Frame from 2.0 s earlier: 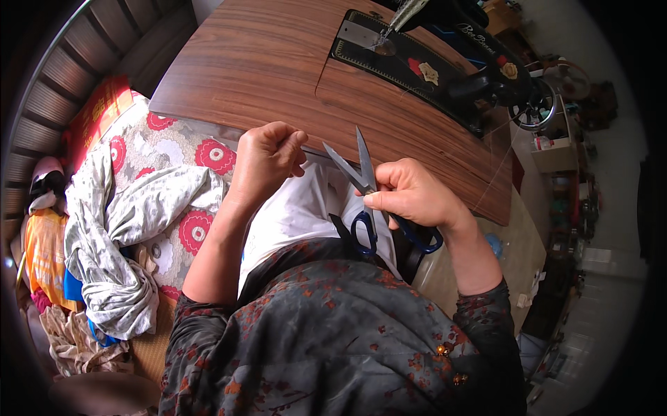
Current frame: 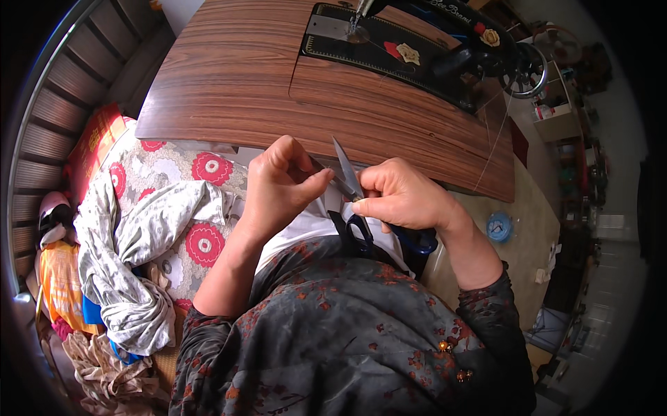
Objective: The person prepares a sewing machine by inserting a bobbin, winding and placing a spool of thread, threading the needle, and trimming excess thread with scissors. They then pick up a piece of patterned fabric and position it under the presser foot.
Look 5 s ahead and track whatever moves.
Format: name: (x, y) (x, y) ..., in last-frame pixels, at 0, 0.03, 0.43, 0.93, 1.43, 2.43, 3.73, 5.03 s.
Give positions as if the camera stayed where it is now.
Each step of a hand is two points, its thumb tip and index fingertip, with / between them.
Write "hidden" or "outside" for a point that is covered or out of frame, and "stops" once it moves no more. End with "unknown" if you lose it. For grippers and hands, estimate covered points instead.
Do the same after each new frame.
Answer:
blue-handled scissors: (357, 199) (358, 199) (364, 194) (420, 167) (482, 243) (482, 237) stops
thin sewing thread: hidden hidden hidden hidden (389, 56) (389, 56) (371, 47) (365, 48)
left hand: (320, 165)/(303, 172) (319, 165)/(303, 172) (304, 152)/(307, 151) (298, 96)/(308, 96) (337, 77)/(338, 79) (268, 233)/(253, 244) outside (335, 14)/(344, 19)
right hand: (358, 207)/(367, 211) (359, 207)/(366, 211) (360, 202)/(362, 208) (471, 199)/(462, 186) (495, 243)/(490, 240) (549, 198)/(529, 192) (385, 51)/(389, 54) (381, 50)/(383, 56)

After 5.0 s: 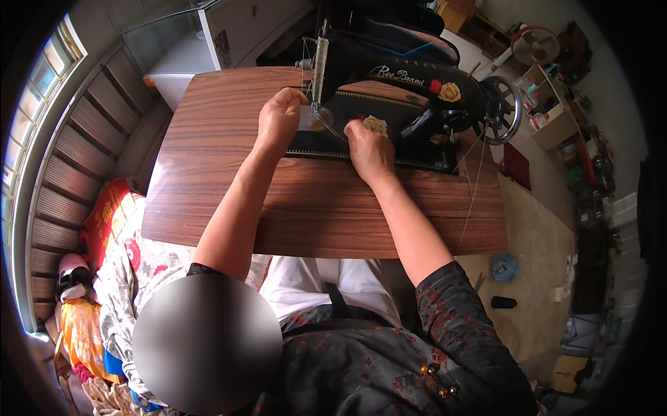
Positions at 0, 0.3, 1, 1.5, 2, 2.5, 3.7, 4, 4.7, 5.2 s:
white patterned fabric: (118, 307) (118, 307) (118, 307) (118, 307) (118, 307) (118, 307) (146, 327) (140, 320) (167, 354) (149, 363)
thin sewing thread: (333, 128) (335, 129) (334, 114) (342, 123) (345, 129) (352, 144) hidden hidden hidden hidden
left hand: (297, 100)/(306, 104) (296, 103)/(303, 107) (294, 94)/(302, 86) (300, 44)/(309, 48) (311, 86)/(318, 91) (301, 70)/(306, 73) (162, 333)/(140, 346) (144, 327)/(137, 338) outside (182, 331)/(188, 319)
right hand: (348, 128)/(351, 133) (351, 122)/(355, 126) (349, 117)/(352, 122) (382, 122)/(384, 127) (381, 126)/(384, 134) (390, 149)/(394, 159) unknown

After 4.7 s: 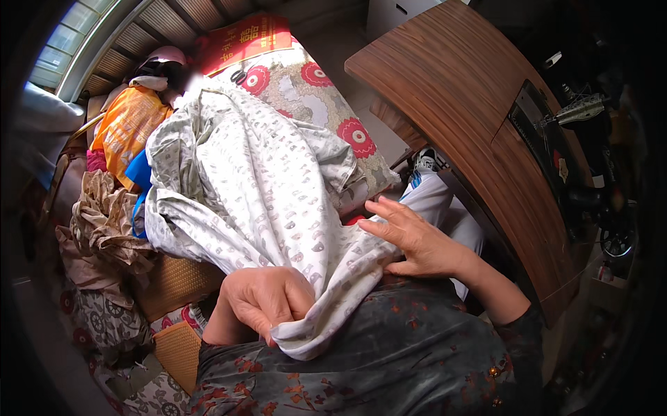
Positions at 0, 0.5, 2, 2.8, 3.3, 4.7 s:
white patterned fabric: (255, 198) (275, 198) (240, 195) (482, 168) (519, 213) (505, 216)
left hand: (266, 348)/(272, 342) (292, 185)/(301, 178) (217, 263)/(254, 174) (364, 235)/(386, 220) (533, 125)/(536, 109) (499, 111)/(504, 122)
right hand: (394, 263)/(368, 226) (517, 299)/(505, 304) (484, 123)/(433, 117) (584, 126)/(576, 116) (563, 205)/(568, 140) (556, 196)/(550, 182)

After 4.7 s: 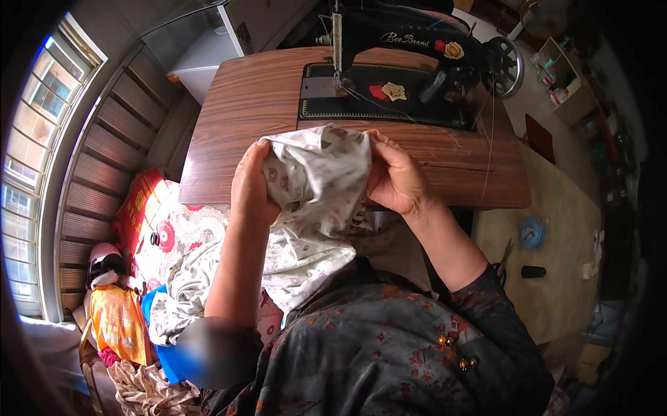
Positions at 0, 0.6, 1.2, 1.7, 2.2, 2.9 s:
white patterned fabric: (302, 218) (284, 228) (302, 239) (310, 233) (307, 243) (305, 239)
left hand: (263, 140)/(276, 141) (245, 121)/(244, 128) (325, 165)/(317, 152) (306, 172)/(303, 173) (333, 164)/(325, 158) (328, 153)/(332, 126)
right hand: (370, 135)/(351, 134) (373, 121)/(365, 124) (370, 136)/(354, 132) (371, 138)/(362, 140) (366, 151)/(358, 153) (355, 164)/(350, 159)

